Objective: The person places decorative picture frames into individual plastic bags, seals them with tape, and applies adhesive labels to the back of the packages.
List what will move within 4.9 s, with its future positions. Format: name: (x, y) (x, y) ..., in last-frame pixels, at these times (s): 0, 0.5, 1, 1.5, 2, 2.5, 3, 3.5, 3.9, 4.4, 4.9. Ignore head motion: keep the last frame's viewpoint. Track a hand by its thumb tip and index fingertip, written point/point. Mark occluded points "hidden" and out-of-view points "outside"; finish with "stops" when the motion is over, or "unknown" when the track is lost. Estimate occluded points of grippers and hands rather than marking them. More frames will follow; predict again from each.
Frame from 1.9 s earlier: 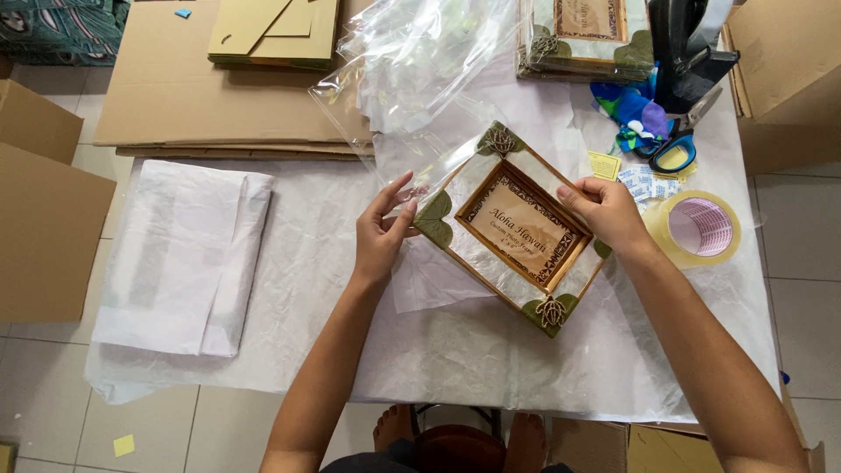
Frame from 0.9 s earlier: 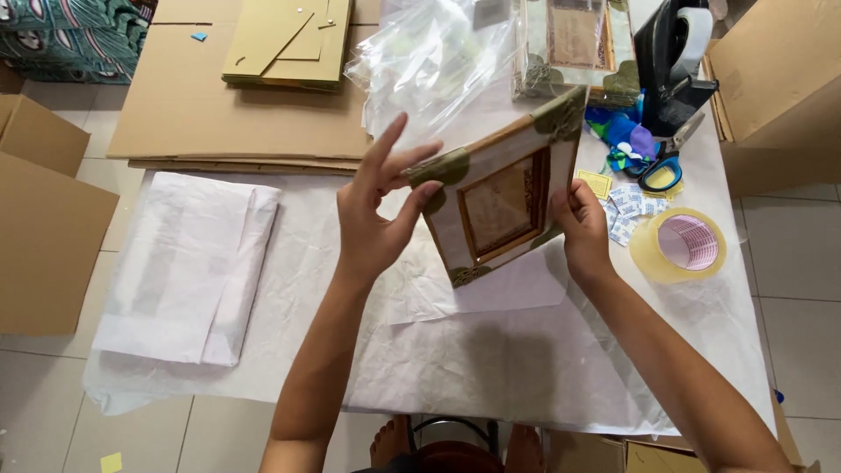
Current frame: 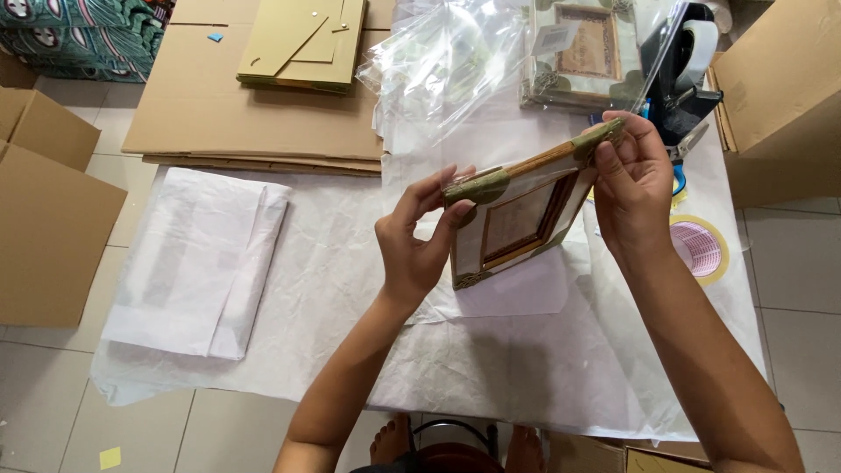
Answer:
wooden picture frame with green corners: (527, 213) (527, 211) (525, 212) (526, 212) (529, 211) (528, 209) (530, 209) (530, 209) (528, 216) (540, 209) (544, 207)
clear plastic bag with barcode label: (548, 112) (555, 112) (553, 113) (560, 114) (567, 114) (559, 116) (565, 113) (566, 116) (571, 123) (576, 131) (592, 131)
left hand: (471, 202)/(456, 166) (436, 198)/(445, 184) (433, 186)/(444, 177) (427, 173)/(438, 162) (431, 169)/(440, 159) (444, 200)/(450, 196) (433, 197)/(419, 143) (473, 208)/(439, 159) (468, 225)/(419, 163) (481, 243)/(448, 214) (488, 242)/(442, 217)
right hand: (602, 143)/(609, 115) (601, 146)/(612, 119) (607, 146)/(613, 120) (611, 149)/(613, 123) (613, 151)/(616, 124) (612, 150)/(613, 123) (610, 152)/(611, 126) (608, 151)/(611, 123) (572, 200)/(592, 183) (498, 229)/(483, 229) (494, 234)/(489, 235)

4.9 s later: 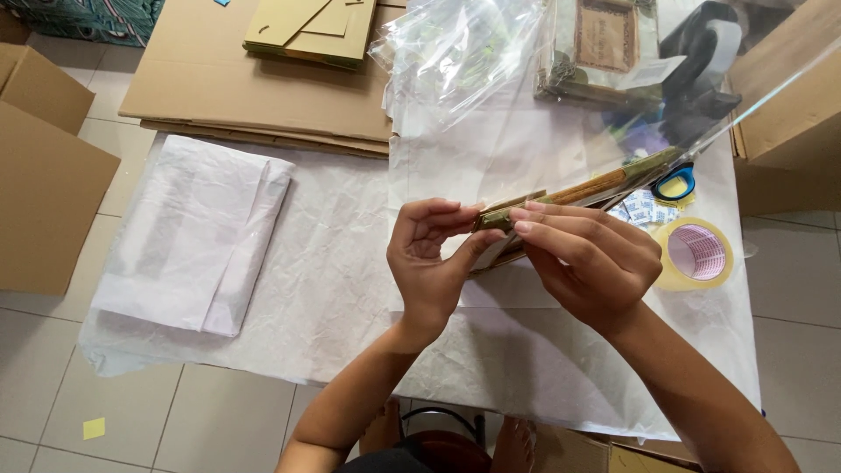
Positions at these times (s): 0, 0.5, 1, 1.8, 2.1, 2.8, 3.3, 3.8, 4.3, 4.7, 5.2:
clear plastic bag with barcode label: (627, 125) (630, 127) (638, 130) (652, 132) (651, 128) (656, 122) (654, 119) (647, 118) (641, 120) (637, 120) (659, 124)
left hand: (504, 235)/(457, 206) (498, 234)/(459, 228) (489, 232)/(459, 220) (490, 234)/(465, 230) (491, 235)/(470, 234) (475, 236)/(467, 205) (509, 246)/(493, 207) (496, 237)/(478, 213) (488, 235)/(479, 225) (486, 232)/(477, 227) (471, 214)/(489, 196)
right hand: (515, 226)/(511, 227) (512, 231)/(505, 240) (510, 234)/(506, 246) (511, 230)/(502, 225) (504, 235)/(500, 227) (520, 242)/(502, 240) (520, 234)/(507, 244) (512, 249)/(498, 250) (509, 267)/(496, 256) (504, 263)/(494, 259) (519, 258)/(511, 253)

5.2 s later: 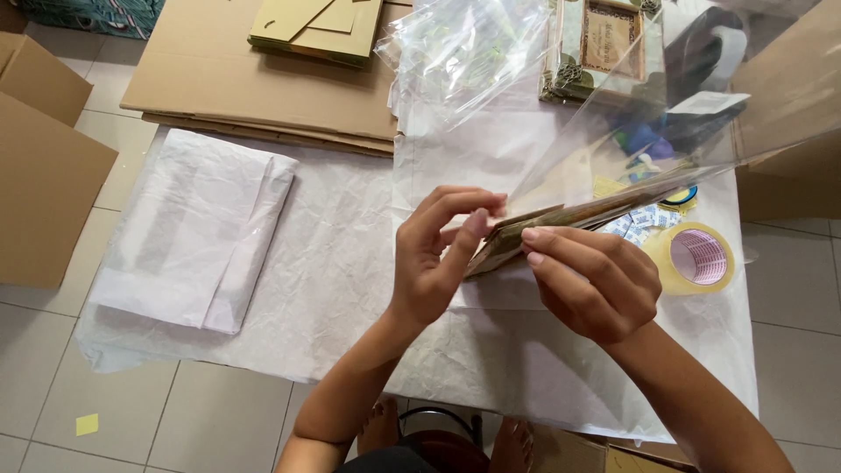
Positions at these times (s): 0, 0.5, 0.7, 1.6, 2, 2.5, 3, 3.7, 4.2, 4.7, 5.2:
clear plastic bag with barcode label: (675, 126) (664, 119) (677, 122) (656, 117) (658, 121) (643, 126) (645, 127) (639, 137) (626, 130) (620, 124) (620, 127)
left hand: (483, 213)/(501, 195) (517, 244)/(505, 209) (514, 235)/(504, 207) (500, 233)/(499, 189) (499, 226)/(500, 199) (486, 228)/(497, 214) (493, 219)/(498, 218) (520, 258)/(499, 236) (493, 243)/(498, 235) (484, 241)/(491, 235) (491, 234)/(497, 230)
right hand: (531, 258)/(523, 253) (527, 255)/(525, 258) (530, 269)/(523, 269) (515, 256)/(508, 253) (632, 246)/(685, 250) (690, 158)/(707, 130) (693, 161)/(713, 132) (684, 169)/(709, 136) (683, 169)/(709, 137) (657, 210)/(763, 165) (548, 242)/(534, 245)

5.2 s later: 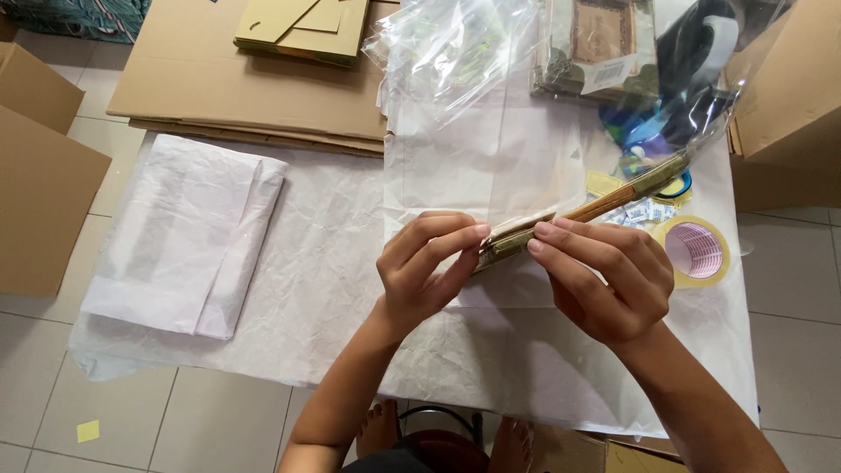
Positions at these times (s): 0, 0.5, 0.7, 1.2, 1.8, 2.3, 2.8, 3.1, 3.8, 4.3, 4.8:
wooden picture frame with green corners: (578, 214) (580, 216) (581, 216) (581, 214) (580, 215) (582, 216) (581, 216) (585, 217) (568, 217) (566, 225) (563, 225)
clear plastic bag with barcode label: (607, 122) (620, 125) (624, 127) (611, 124) (610, 126) (659, 130) (665, 134) (694, 139) (674, 129) (650, 140) (658, 118)
left hand: (481, 234)/(486, 230) (487, 231)/(490, 223) (489, 232)/(492, 217) (488, 223)/(478, 214) (494, 255)/(481, 231) (500, 257)/(486, 235) (503, 258)/(488, 241) (527, 267)/(498, 211) (498, 247)/(486, 227) (496, 236)/(490, 220) (506, 190)/(511, 171)
right hand: (537, 240)/(523, 244) (537, 244)/(525, 244) (536, 244)/(526, 245) (530, 239)/(523, 238) (533, 243)/(530, 247) (535, 248)/(527, 253) (527, 252)/(522, 257) (528, 252)/(520, 256) (655, 179)/(651, 168) (663, 193)/(652, 162) (649, 193)/(649, 156)

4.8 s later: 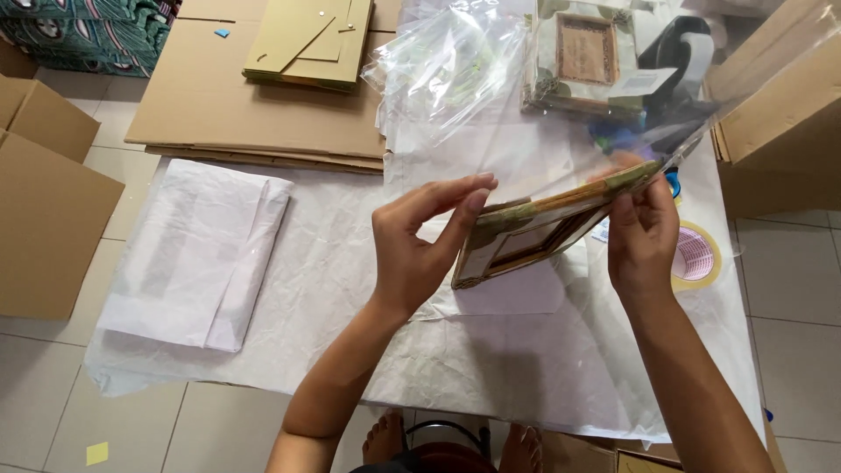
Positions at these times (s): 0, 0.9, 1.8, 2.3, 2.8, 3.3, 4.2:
clear plastic bag with barcode label: (624, 125) (631, 115) (628, 110) (620, 111) (618, 134) (597, 126) (595, 131)
left hand: (486, 195)/(490, 177) (486, 177)/(498, 145) (494, 152)/(498, 130) (472, 141)/(479, 134) (477, 211)/(474, 207) (465, 196)/(466, 186) (459, 193)/(464, 185)
right hand: (627, 195)/(626, 161) (640, 176)/(653, 132) (627, 176)/(650, 135) (627, 177)/(652, 136) (625, 178)/(649, 137) (657, 163)/(649, 142) (658, 164)/(650, 143)

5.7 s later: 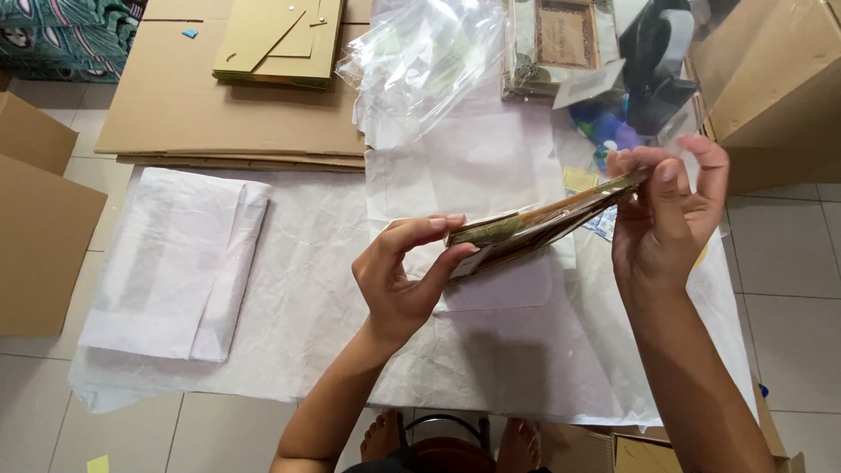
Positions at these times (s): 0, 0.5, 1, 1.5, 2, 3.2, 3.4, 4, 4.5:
wooden picture frame with green corners: (539, 231) (535, 232) (530, 230) (517, 228) (515, 221) (515, 215) (516, 212) (512, 209) (511, 207)
clear plastic bag with barcode label: (578, 138) (643, 134) (595, 140) (587, 131) (597, 126) (587, 120) (587, 122) (580, 120) (576, 122)
left hand: (473, 249)/(440, 227) (469, 244)/(437, 212) (467, 238)/(438, 214) (458, 232)/(427, 209) (460, 236)/(433, 202) (440, 229)/(442, 216) (457, 251)/(440, 220) (460, 252)/(442, 228) (440, 238)/(439, 223)
right hand: (665, 166)/(682, 147) (657, 166)/(681, 135) (644, 176)/(637, 171) (594, 223)/(680, 194) (485, 225)/(481, 223) (484, 229)/(478, 227) (485, 228)/(478, 232) (475, 233)/(473, 233) (474, 234)/(474, 234)

